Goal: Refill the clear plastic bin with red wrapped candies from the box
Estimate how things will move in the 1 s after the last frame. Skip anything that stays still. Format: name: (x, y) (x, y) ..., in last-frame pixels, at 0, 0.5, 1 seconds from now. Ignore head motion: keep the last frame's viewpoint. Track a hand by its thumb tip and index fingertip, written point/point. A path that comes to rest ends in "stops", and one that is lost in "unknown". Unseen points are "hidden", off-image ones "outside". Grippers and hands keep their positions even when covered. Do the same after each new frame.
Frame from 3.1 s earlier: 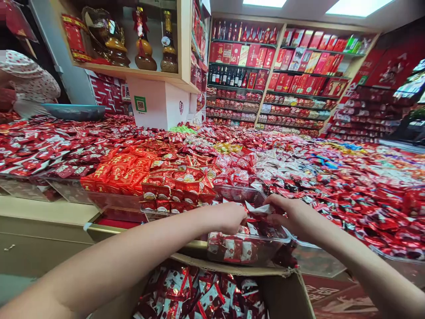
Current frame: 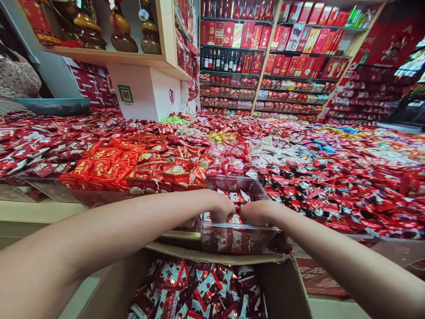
left hand: (223, 241)/(225, 229) (214, 242)/(221, 240) (211, 241)/(217, 239)

